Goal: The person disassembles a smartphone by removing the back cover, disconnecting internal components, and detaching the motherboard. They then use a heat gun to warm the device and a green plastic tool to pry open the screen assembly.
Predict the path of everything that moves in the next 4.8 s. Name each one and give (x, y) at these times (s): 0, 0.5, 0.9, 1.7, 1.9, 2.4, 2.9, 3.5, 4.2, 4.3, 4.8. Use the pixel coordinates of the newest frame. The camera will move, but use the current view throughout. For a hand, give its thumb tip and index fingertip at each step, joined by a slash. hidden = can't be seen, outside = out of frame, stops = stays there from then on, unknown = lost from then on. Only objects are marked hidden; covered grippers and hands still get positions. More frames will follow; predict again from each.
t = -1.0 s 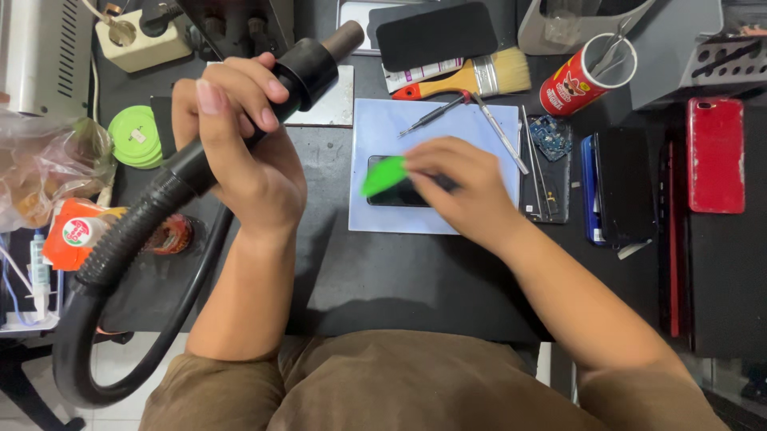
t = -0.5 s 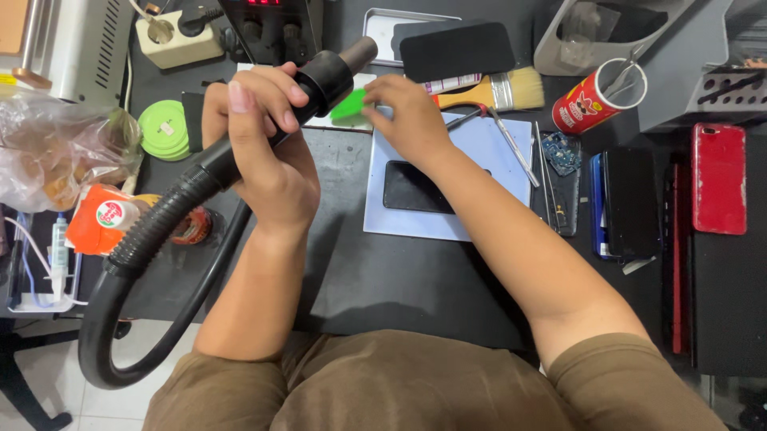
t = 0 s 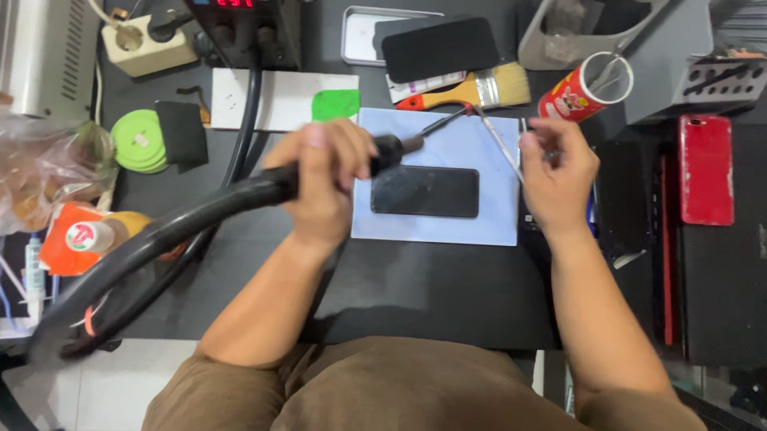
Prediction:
black hot air gun with hose: (321, 171) (451, 172) (458, 175) (339, 214) (304, 209) (312, 158) (366, 211) (402, 217) (410, 159) (431, 167) (379, 221)
left hand: (318, 130)/(339, 171) (499, 143)/(474, 180) (496, 142)/(481, 182) (371, 182)/(360, 221) (323, 173)/(320, 217) (335, 120)/(339, 162) (396, 179)/(384, 218) (444, 191)/(430, 220) (438, 129)/(429, 166) (468, 136)/(455, 172) (415, 194)/(401, 226)
right hand: (526, 139)/(533, 125) (562, 149)/(553, 140) (564, 143)/(550, 132) (561, 160)/(547, 150) (560, 161)/(545, 153) (558, 164)/(541, 157) (560, 165)/(544, 159) (563, 164)/(545, 157) (570, 164)/(547, 155) stops

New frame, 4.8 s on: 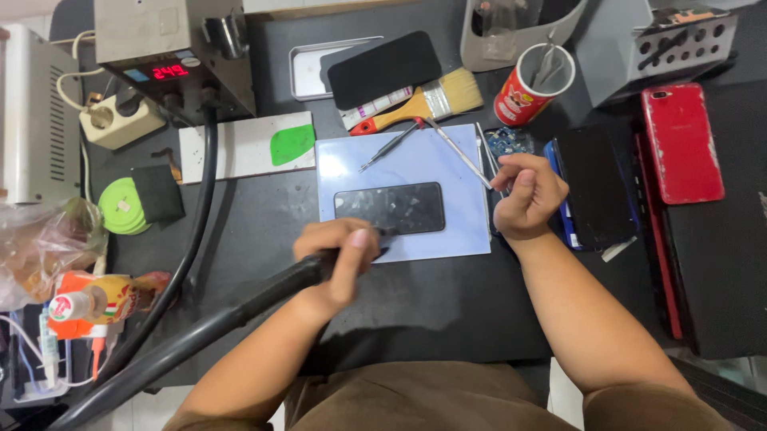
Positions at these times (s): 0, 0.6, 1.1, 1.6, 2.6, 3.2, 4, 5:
black hot air gun with hose: (328, 262) (280, 205) (401, 218) (332, 276) (323, 205) (364, 247) (261, 230) (390, 251)
left hand: (359, 230)/(354, 262) (291, 168)/(297, 204) (430, 186)/(414, 222) (358, 246)/(353, 279) (341, 170)/(345, 203) (394, 216)/(383, 252) (276, 196)/(282, 228) (425, 221)/(406, 251)

